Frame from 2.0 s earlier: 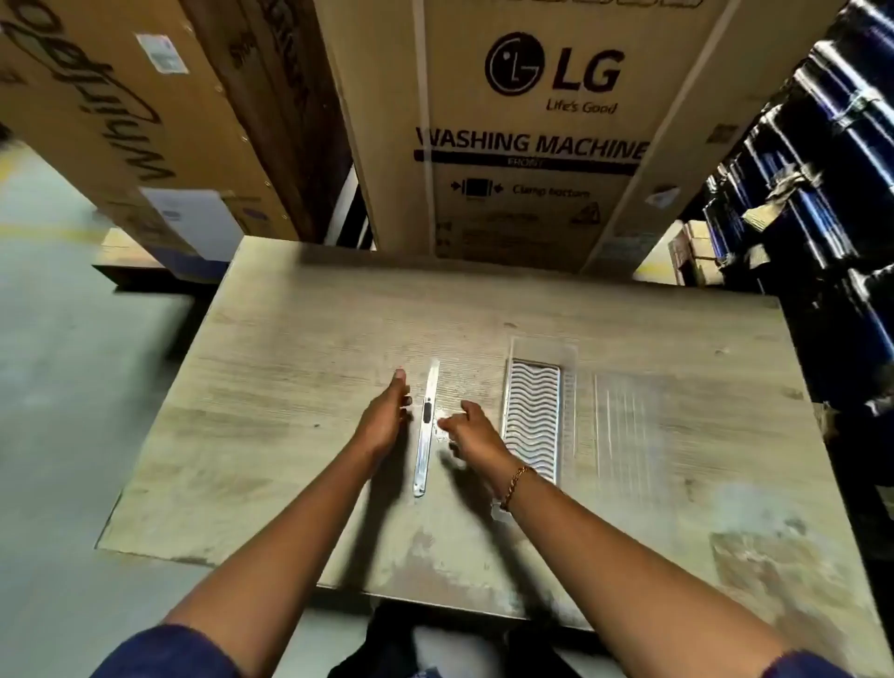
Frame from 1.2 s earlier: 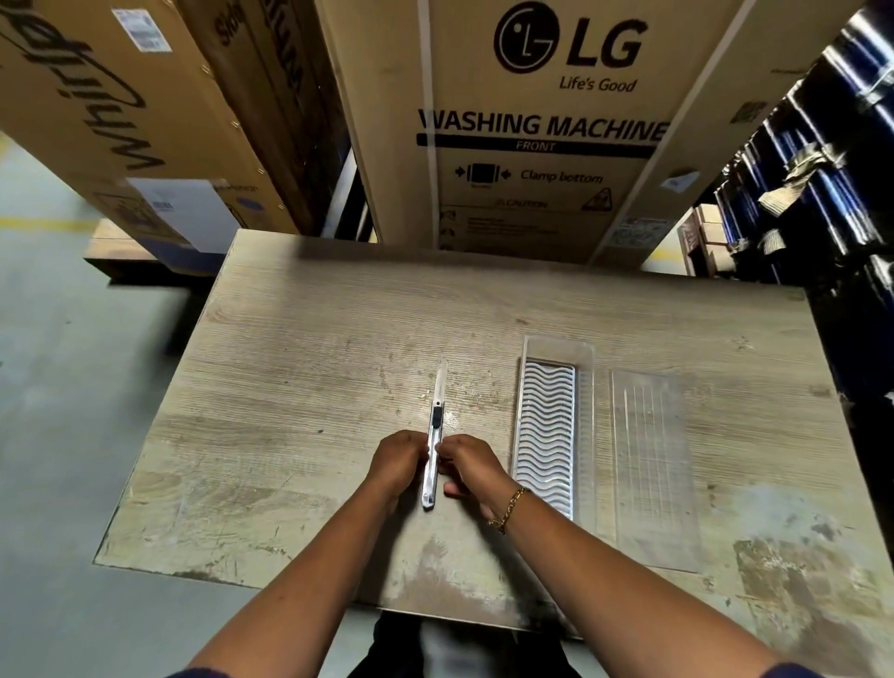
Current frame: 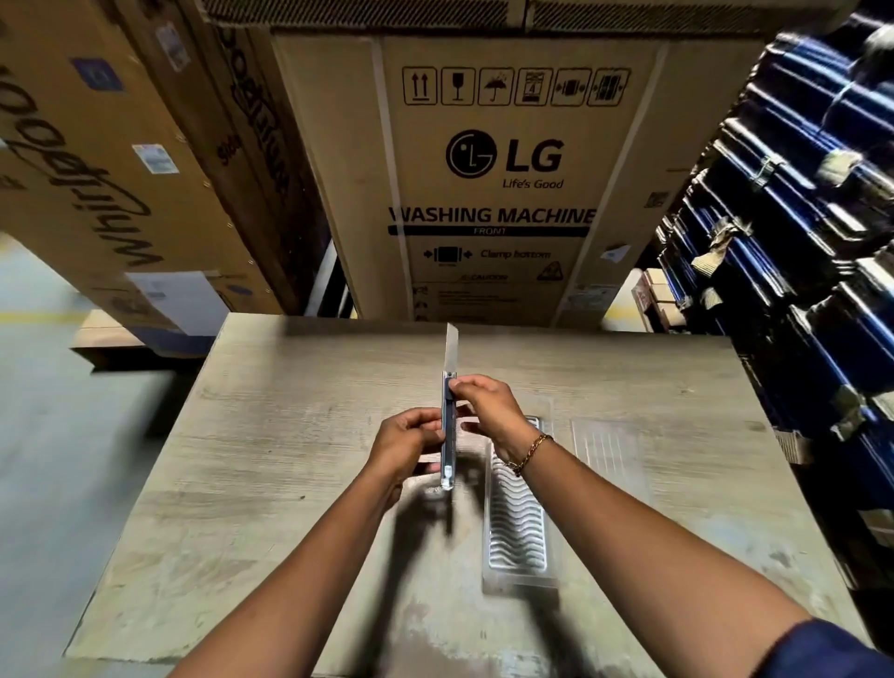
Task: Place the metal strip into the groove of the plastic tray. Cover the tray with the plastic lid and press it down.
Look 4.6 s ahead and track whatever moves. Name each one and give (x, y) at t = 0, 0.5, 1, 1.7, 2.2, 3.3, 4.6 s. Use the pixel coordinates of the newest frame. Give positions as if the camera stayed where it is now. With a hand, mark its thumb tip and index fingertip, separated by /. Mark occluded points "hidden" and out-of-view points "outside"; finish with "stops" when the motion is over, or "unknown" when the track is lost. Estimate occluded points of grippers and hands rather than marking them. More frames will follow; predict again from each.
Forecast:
silver metal utility knife: (450, 417) (458, 410) (460, 416) (478, 424) (524, 453) (523, 485) hidden
left hand: (443, 436)/(448, 419) (451, 425)/(458, 410) (453, 422)/(464, 404) (471, 429)/(481, 414) (514, 458)/(523, 441) (521, 434)/(533, 466) (559, 406)/(573, 424)
right hand: (452, 384)/(445, 385) (459, 383)/(456, 384) (461, 412)/(458, 405) (491, 427)/(486, 413) (548, 432)/(530, 428) (523, 466)/(518, 457) (571, 420)/(568, 411)

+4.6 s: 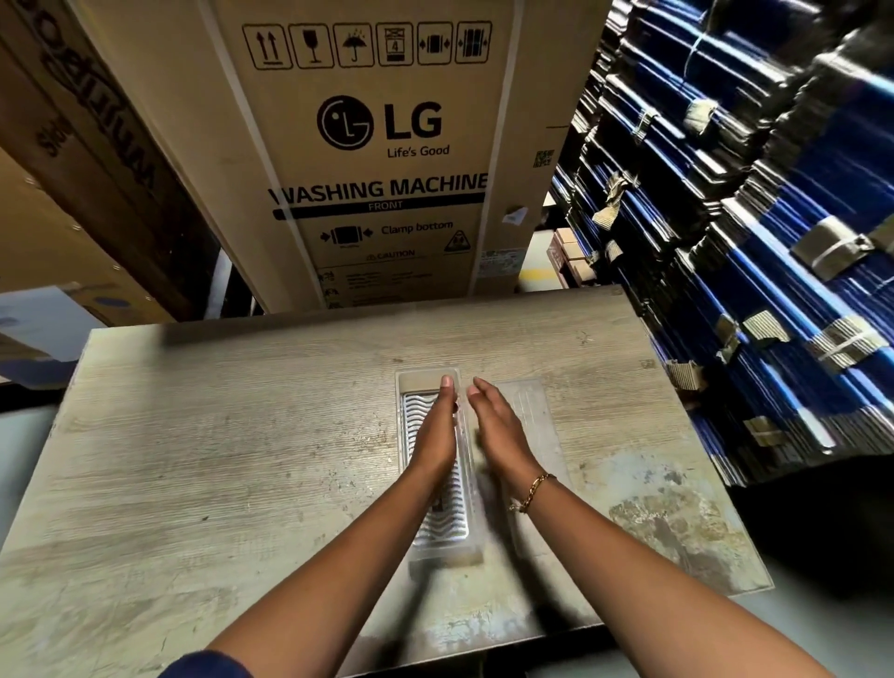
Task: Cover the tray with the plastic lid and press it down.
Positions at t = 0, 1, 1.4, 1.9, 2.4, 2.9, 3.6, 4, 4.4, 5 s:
clear rectangular plastic lid: (535, 450) (543, 451) (511, 410) (448, 424) (436, 447) (437, 454) stops
left hand: (452, 376)/(473, 390) (520, 413)/(518, 426) (478, 376)/(483, 394) (422, 419)/(418, 420) (403, 437)/(410, 438) (401, 446)/(407, 449) (426, 482)/(407, 440) (426, 486)/(407, 446) (420, 470)/(403, 429) (420, 442)/(404, 401)
right hand: (468, 387)/(468, 379) (572, 450)/(566, 448) (547, 408)/(538, 403) (484, 428)/(477, 417) (477, 459)/(466, 438) (474, 467)/(466, 444) (443, 481)/(456, 434) (441, 482)/(457, 438) (446, 464)/(461, 418) (440, 437)/(455, 394)

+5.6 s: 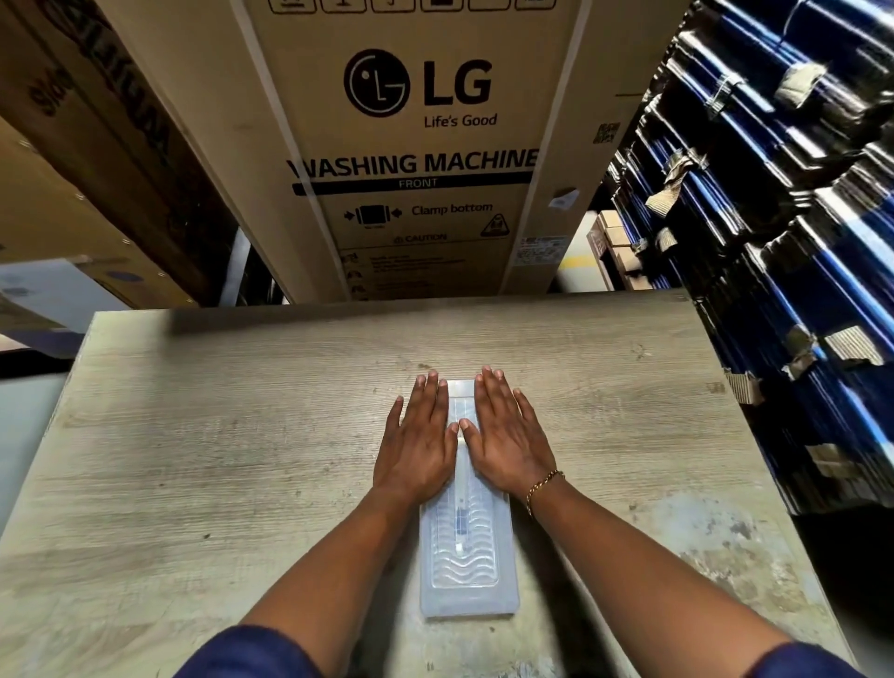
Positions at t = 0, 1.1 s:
left hand: (451, 421)/(438, 377) (433, 464)/(415, 411)
right hand: (466, 418)/(483, 374) (492, 468)/(512, 416)

